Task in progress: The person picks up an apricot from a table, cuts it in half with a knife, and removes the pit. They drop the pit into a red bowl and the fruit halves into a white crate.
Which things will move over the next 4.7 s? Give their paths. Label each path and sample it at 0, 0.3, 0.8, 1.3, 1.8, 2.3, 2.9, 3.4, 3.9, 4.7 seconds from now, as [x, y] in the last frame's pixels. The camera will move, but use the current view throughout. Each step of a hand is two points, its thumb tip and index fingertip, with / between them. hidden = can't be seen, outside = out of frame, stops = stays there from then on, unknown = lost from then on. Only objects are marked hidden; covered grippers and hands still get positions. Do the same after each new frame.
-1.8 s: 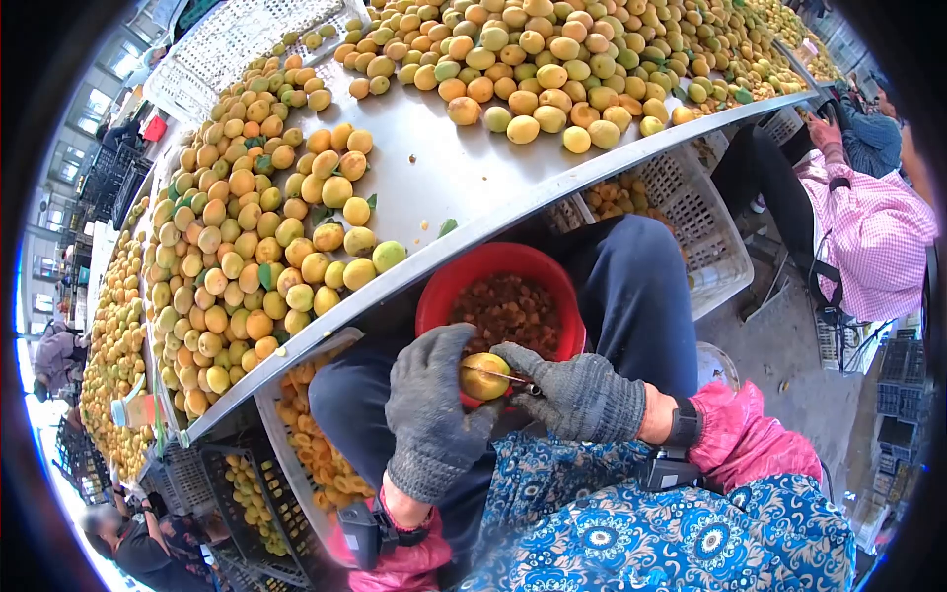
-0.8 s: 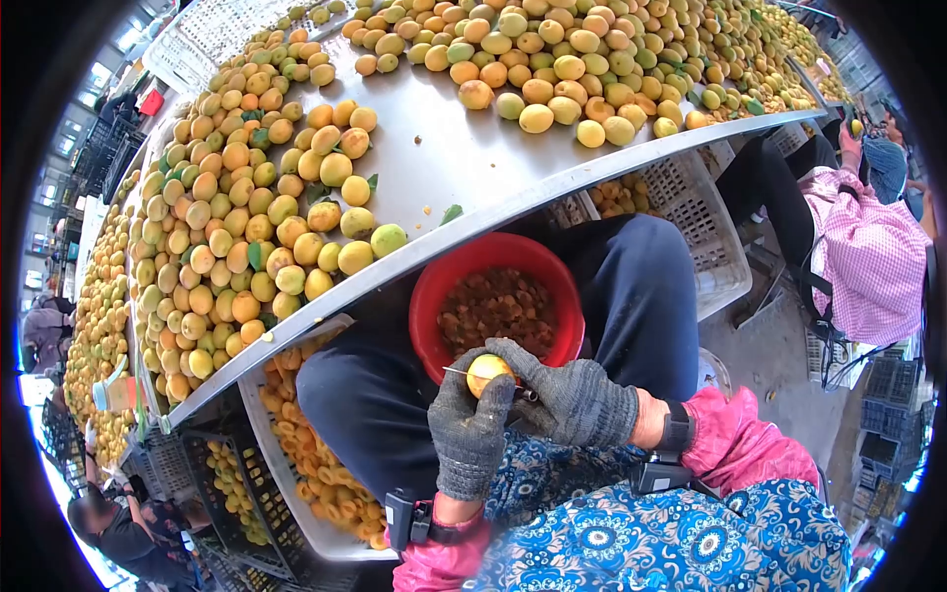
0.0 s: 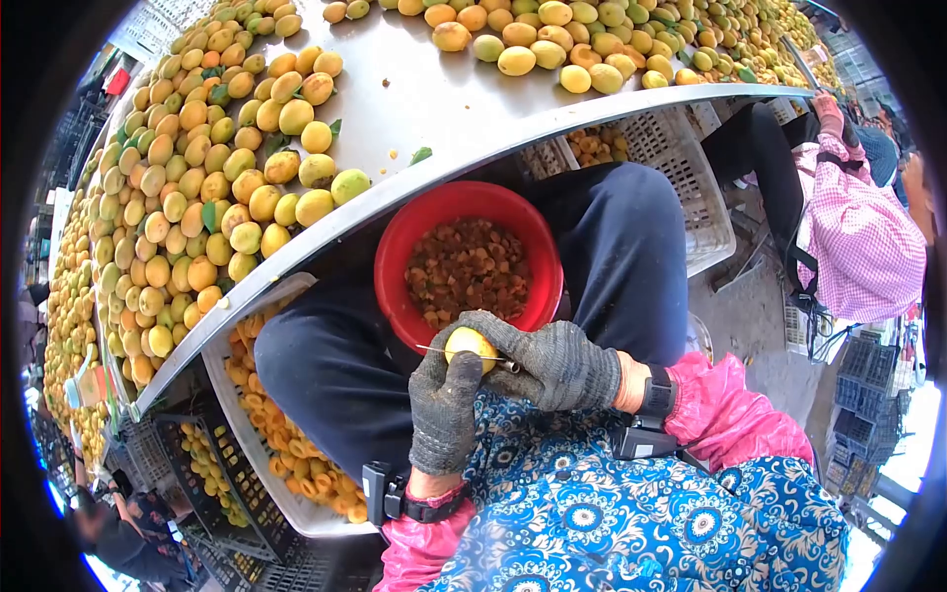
curved knife with red handle: [485, 358] [474, 355] [489, 359] [483, 298] [484, 392] [539, 213] [492, 215] [491, 202] [502, 195] [459, 290]
yellow-green apricot: [469, 351] [467, 351] [474, 356] [477, 336] [469, 375] [516, 403] [525, 397] [519, 383] [515, 393] [482, 351]
left hand: [476, 351]/[468, 322] [486, 349]/[461, 323] [497, 354]/[483, 331] [484, 346]/[486, 321] [433, 345]/[476, 328] [482, 367]/[529, 374] [511, 355]/[534, 370] [506, 342]/[518, 354] [498, 348]/[527, 368] [441, 314]/[493, 318]
right hand: [491, 380]/[469, 306] [498, 378]/[470, 310] [503, 380]/[471, 320] [494, 325]/[471, 310] [508, 411]/[461, 356] [515, 248]/[482, 262] [475, 231]/[470, 260] [469, 217]/[467, 249] [486, 214]/[478, 249] [480, 345]/[459, 302]

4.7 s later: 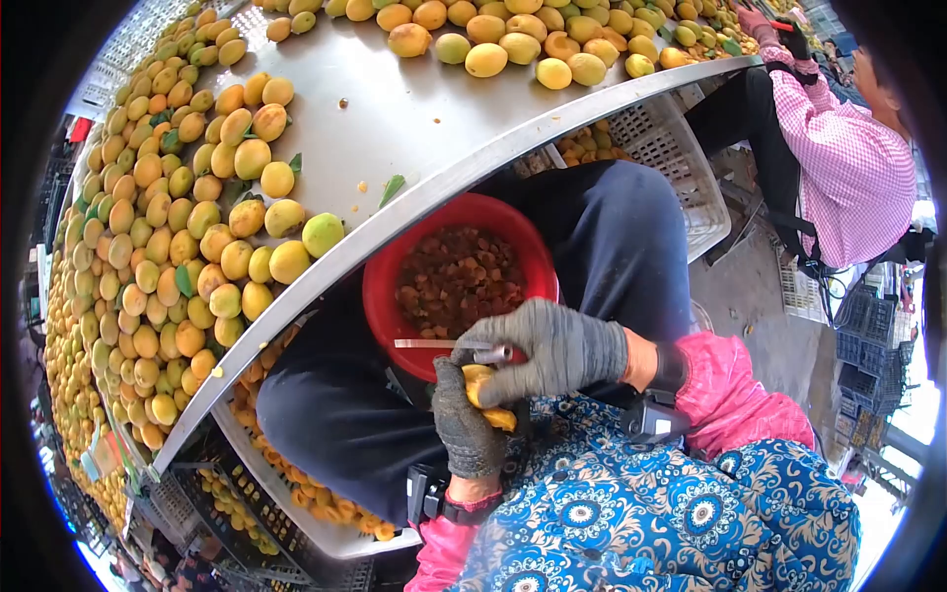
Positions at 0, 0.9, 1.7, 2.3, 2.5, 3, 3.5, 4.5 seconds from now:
curved knife with red handle: [456, 345] [512, 337] [459, 377] [445, 336] [426, 316] [446, 287] [450, 282] [472, 303]
yellow-green apricot: [487, 395] [492, 411] [326, 543] hidden hidden hidden hidden hidden
yellow apricot: [237, 126] [237, 126] [237, 126] [237, 126] [237, 126] [237, 126] [238, 124] [436, 329]
left hand: [440, 364]/[494, 357] [438, 390]/[498, 367] [285, 551]/[301, 523] [342, 521]/[348, 520] [320, 522]/[324, 520] [140, 293]/[136, 294] [238, 129]/[226, 106] [432, 383]/[445, 293]
right hand: [486, 401]/[457, 355] [520, 386]/[509, 368] [459, 426]/[451, 416] [455, 382]/[456, 373] [453, 381]/[451, 358] [462, 330]/[456, 323] [465, 319]/[455, 304] [500, 374]/[474, 344]

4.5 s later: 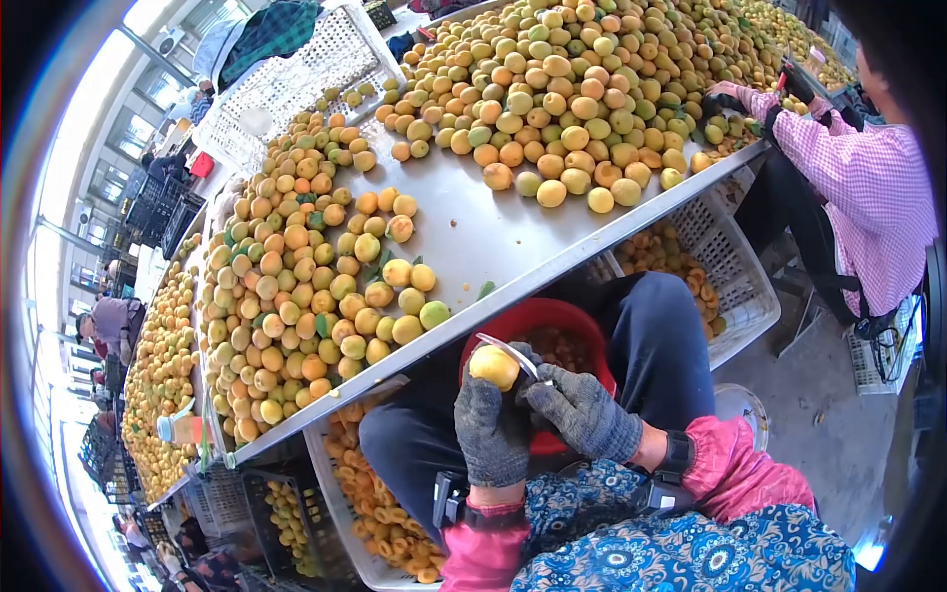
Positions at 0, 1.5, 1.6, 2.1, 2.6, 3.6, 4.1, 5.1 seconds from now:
curved knife with red handle: [518, 357] [536, 417] [544, 422] [529, 418] [549, 415] [527, 419] [567, 362] [514, 400]
yellow apricot: [493, 367] [501, 409] [503, 422] [522, 421] [545, 430] [543, 468] [556, 432] [462, 481]
left hand: [480, 384]/[501, 347] [509, 424]/[493, 398] [520, 436]/[490, 411] [542, 419]/[515, 402] [557, 446]/[546, 418] [501, 440]/[551, 421] [584, 434]/[559, 417] [489, 484]/[453, 467]
right hand: [529, 402]/[518, 385] [527, 432]/[519, 422] [538, 440]/[532, 420] [549, 446]/[519, 383] [559, 437]/[535, 402] [531, 457]/[521, 442] [548, 399]/[553, 397] [506, 441]/[508, 448]

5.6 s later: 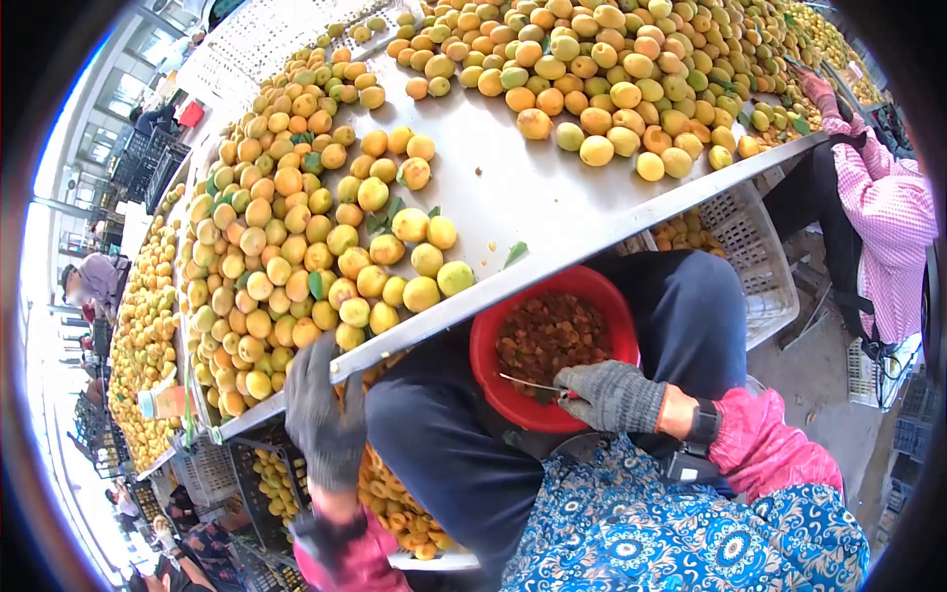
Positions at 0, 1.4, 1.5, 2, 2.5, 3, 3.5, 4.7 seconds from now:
curved knife with red handle: [547, 388] [567, 389] [579, 402] [580, 413] [571, 391] [568, 392] [568, 370] [590, 303]
large pale yellow apricot: [410, 225] [547, 392] [553, 403] [551, 419] [551, 380] [551, 385] [552, 395] [593, 452]
left hand: [352, 376]/[328, 339] [537, 424]/[540, 357] [571, 435]/[550, 367] [574, 449]/[564, 389] [581, 397]/[553, 361] [582, 393]/[552, 363] [562, 420]/[538, 381] [617, 437]/[606, 410]
right hand: [564, 405]/[565, 390] [575, 430]/[558, 380] [590, 449]/[566, 406] [594, 437]/[598, 411] [579, 415]/[570, 347] [586, 415]/[563, 351] [583, 389]/[562, 363] [578, 331]/[561, 340]

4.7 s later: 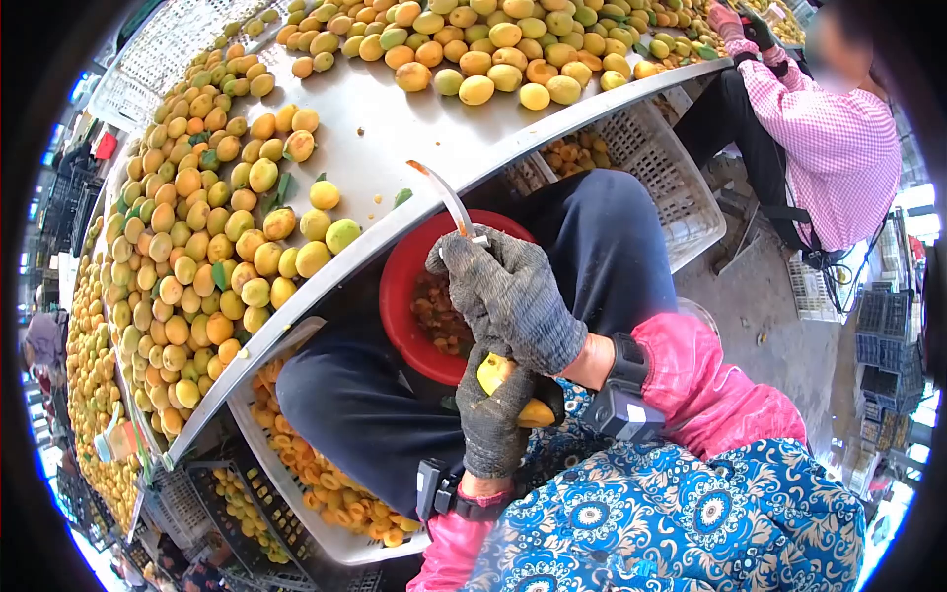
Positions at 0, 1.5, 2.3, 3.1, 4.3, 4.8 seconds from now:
curved knife with red handle: [460, 216] [490, 320] [460, 289] [459, 248] [523, 340] [507, 337]
large pale yellow apricot: [512, 389] [514, 375] [290, 481] hidden hidden hidden
orange blemished apricot: [299, 145] [299, 145] [299, 145] [301, 143] [486, 346] [480, 340]
left hand: [531, 366]/[515, 339] [459, 336]/[510, 329] [303, 470]/[295, 469] [313, 150]/[292, 135] [501, 363]/[452, 324] [507, 364]/[477, 319]
right hand: [450, 247]/[437, 262] [514, 352]/[505, 331] [466, 327]/[477, 314] [467, 284]/[471, 277] [533, 374]/[505, 350] [519, 364]/[522, 334]

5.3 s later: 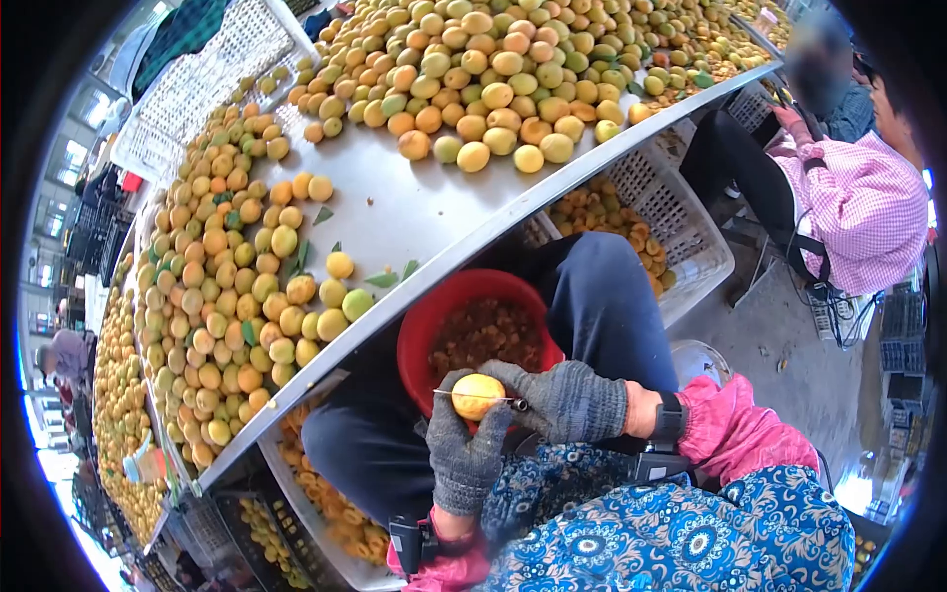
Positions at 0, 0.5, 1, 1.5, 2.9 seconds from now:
curved knife with red handle: [497, 398] [503, 396] [484, 428] [496, 278] [485, 338]
orange blemished apricot: [478, 397] [491, 407] [470, 417] [527, 430] [495, 396]
left hand: [503, 403]/[471, 376] [511, 422]/[491, 387] [438, 403]/[468, 382] [535, 420]/[526, 395] [527, 398]/[482, 366]
right hand: [504, 421]/[492, 374] [517, 415]/[487, 369] [503, 448]/[472, 404] [486, 301]/[477, 315] [484, 377]/[493, 370]

